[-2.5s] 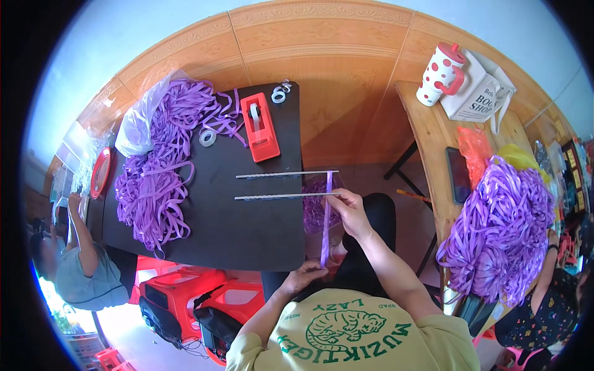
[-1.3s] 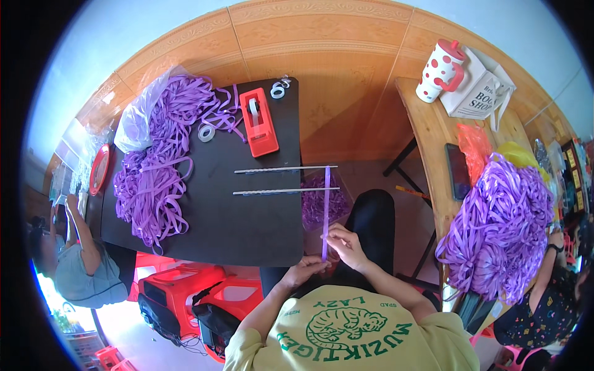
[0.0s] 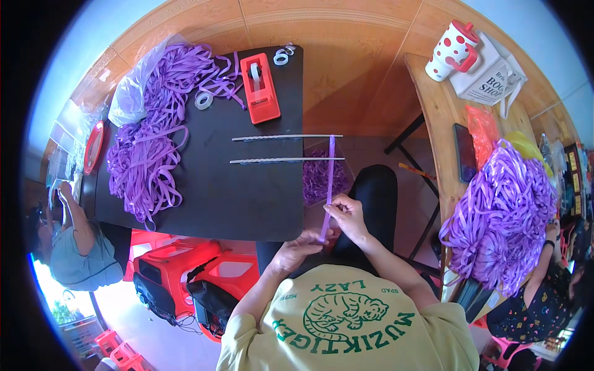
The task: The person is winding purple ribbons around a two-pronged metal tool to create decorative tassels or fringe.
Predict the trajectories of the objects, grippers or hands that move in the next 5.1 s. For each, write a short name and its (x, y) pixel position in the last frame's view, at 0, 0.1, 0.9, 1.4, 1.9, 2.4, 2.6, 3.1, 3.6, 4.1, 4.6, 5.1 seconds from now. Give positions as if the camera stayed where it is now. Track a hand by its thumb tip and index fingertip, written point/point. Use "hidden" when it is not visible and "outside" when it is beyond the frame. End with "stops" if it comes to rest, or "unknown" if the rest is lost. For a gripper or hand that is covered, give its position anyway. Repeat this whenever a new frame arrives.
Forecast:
left hand: (319, 248)/(325, 239) (317, 247)/(321, 239) (326, 230)/(316, 226) (320, 225)/(317, 221) (307, 230)/(314, 230) (316, 242)/(316, 237) (317, 241)/(317, 239) (305, 217)/(305, 221) (322, 228)/(318, 228) (323, 237)/(317, 237) (322, 239)/(316, 239) (318, 236)/(313, 235)
right hand: (326, 207)/(329, 209) (326, 207)/(329, 210) (326, 209)/(329, 212) (323, 208)/(326, 212) (325, 205)/(327, 209) (325, 211)/(327, 213) (325, 212)/(327, 215) (322, 214)/(325, 216) (330, 209)/(333, 213) (325, 191)/(330, 194) (328, 175)/(332, 174) (320, 203)/(323, 203)

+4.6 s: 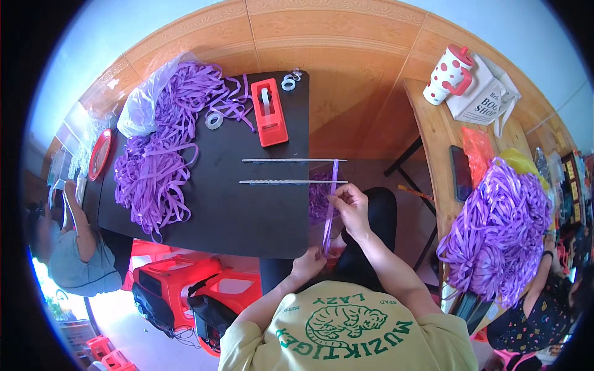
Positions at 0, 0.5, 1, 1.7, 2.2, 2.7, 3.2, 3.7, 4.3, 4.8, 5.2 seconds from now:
purple ribbon strip: (330, 208) (329, 207) (334, 200) (346, 195) (382, 198) (360, 225) (349, 231) (336, 231) (326, 241) (327, 240) (324, 260)
left hand: (323, 258)/(318, 258) (320, 255)/(315, 254) (320, 255)/(315, 247) (338, 182)/(340, 178) (354, 214)/(355, 214) (355, 237)/(357, 234) (352, 235)/(355, 229) (338, 232)/(338, 234) (326, 230)/(328, 245) (325, 234)/(322, 245) (324, 228)/(328, 236)
right hand: (331, 197)/(335, 196) (323, 224)/(326, 223) (329, 225)/(328, 226) (348, 228)/(352, 233) (414, 194)/(413, 198) (369, 233)/(363, 220) (360, 234)/(362, 226) (349, 236)/(347, 228) (347, 247)/(341, 237) (338, 245)/(337, 236) (339, 237)/(342, 231)

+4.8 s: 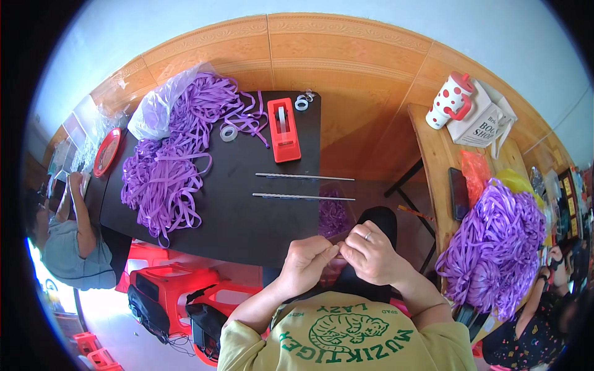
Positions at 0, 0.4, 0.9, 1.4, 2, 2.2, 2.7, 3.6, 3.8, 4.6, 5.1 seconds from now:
purple ribbon strip: (336, 252) (332, 271) (334, 257) (327, 241) (326, 248) (343, 247) (399, 237) (430, 212) (434, 211) (427, 205) (408, 202)
left hand: (335, 247)/(331, 257) (334, 240)/(337, 249) (337, 243)/(334, 254) (311, 222)/(313, 237) (214, 224)/(218, 215) (323, 239)/(332, 220) (391, 247)/(394, 252) (362, 266)/(364, 269) (359, 267)/(361, 270) (319, 248)/(324, 254) (290, 232)/(293, 241)
right hand: (346, 257)/(346, 248) (347, 250)/(350, 244) (348, 255)/(349, 247) (355, 237)/(355, 231) (436, 196)/(426, 192) (414, 211)/(402, 203) (436, 199)/(428, 196) (505, 132)/(500, 130) (514, 131)/(508, 129) (522, 147)/(516, 146) (510, 153)/(505, 151)

